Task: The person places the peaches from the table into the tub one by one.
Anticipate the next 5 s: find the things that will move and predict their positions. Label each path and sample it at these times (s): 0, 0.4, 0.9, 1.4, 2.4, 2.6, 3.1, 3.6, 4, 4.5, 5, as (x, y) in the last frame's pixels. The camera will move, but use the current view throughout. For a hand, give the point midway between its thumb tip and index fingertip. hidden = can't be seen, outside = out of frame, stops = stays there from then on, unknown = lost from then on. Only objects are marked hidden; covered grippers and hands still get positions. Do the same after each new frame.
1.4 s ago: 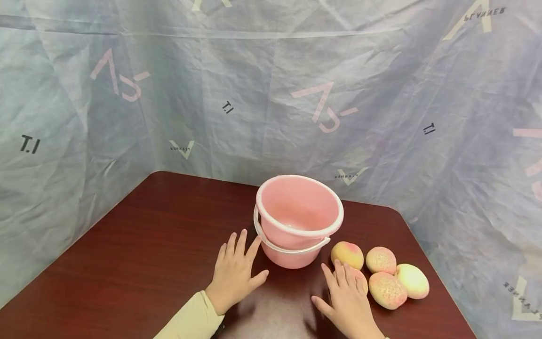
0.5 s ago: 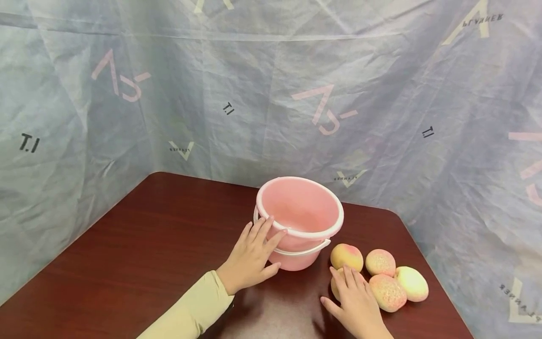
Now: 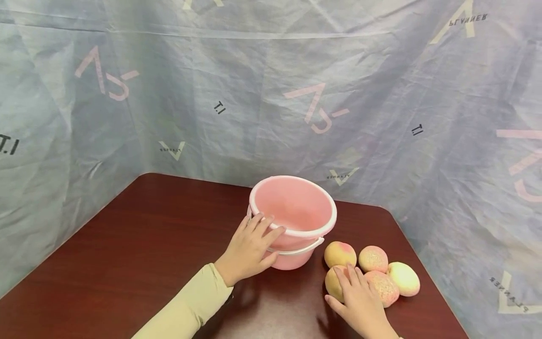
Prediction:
pink plastic tub with white handle: (292, 222) (292, 223) (292, 222) (287, 223) (294, 233) stops

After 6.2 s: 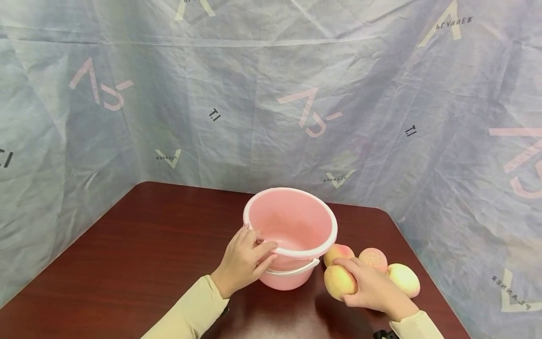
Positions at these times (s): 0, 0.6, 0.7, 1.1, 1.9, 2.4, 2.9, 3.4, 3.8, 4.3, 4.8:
right hand: (339, 282) (341, 278) (341, 278) (339, 280) (340, 278) (342, 278) (341, 279) (342, 275) (341, 277) (344, 273) (345, 272)

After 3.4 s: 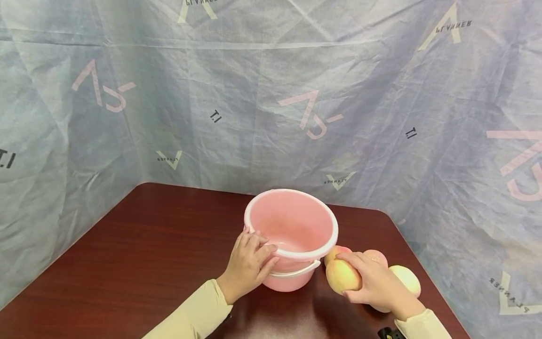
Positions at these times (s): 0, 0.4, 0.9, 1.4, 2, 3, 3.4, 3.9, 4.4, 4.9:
right hand: (342, 276) (342, 278) (344, 273) (345, 273) (349, 272) (353, 275) (353, 274) (352, 270) stops

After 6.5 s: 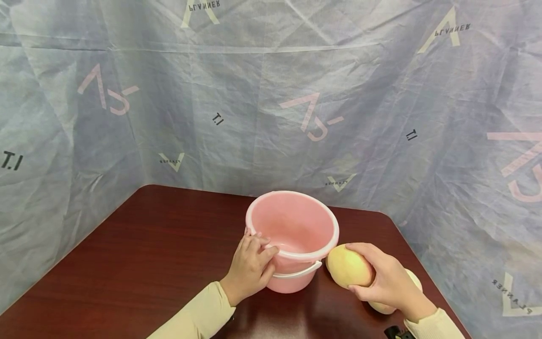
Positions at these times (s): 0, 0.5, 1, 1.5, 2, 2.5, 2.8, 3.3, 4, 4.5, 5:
yellow-pink peach: (351, 267) (350, 267) (349, 265) (343, 262) (344, 260) (340, 256) (337, 253) (332, 250) (334, 242) (333, 238) (329, 232)
right hand: (350, 268) (350, 269) (347, 267) (340, 262) (340, 260) (337, 257) (334, 253) (331, 251) (334, 241) (333, 236) (327, 231)

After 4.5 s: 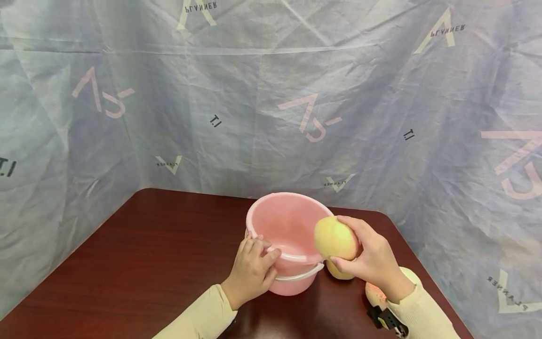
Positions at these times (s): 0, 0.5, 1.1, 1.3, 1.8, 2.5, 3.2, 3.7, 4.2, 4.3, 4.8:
yellow-pink peach: (336, 240) (332, 234) (328, 233) (324, 231) (322, 229) (315, 231) (309, 230) (307, 232) stops
right hand: (336, 238) (329, 233) (326, 234) (323, 233) (321, 231) (313, 231) (306, 228) (303, 230) stops

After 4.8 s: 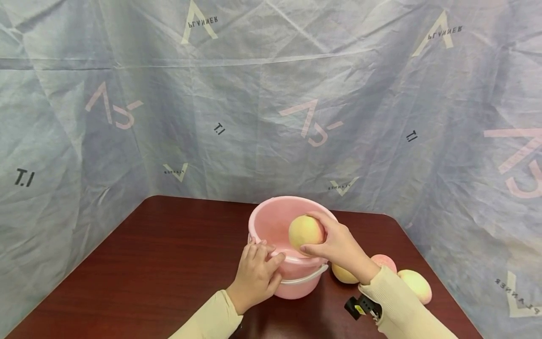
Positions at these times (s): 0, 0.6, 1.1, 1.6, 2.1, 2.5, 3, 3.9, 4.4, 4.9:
yellow-pink peach: (307, 234) (304, 232) (304, 233) (308, 234) (309, 236) (306, 237) (306, 239) (294, 249) stops
right hand: (304, 232) (301, 229) (301, 230) (301, 229) (301, 231) (298, 233) (299, 230) (305, 226) (311, 221) (316, 223)

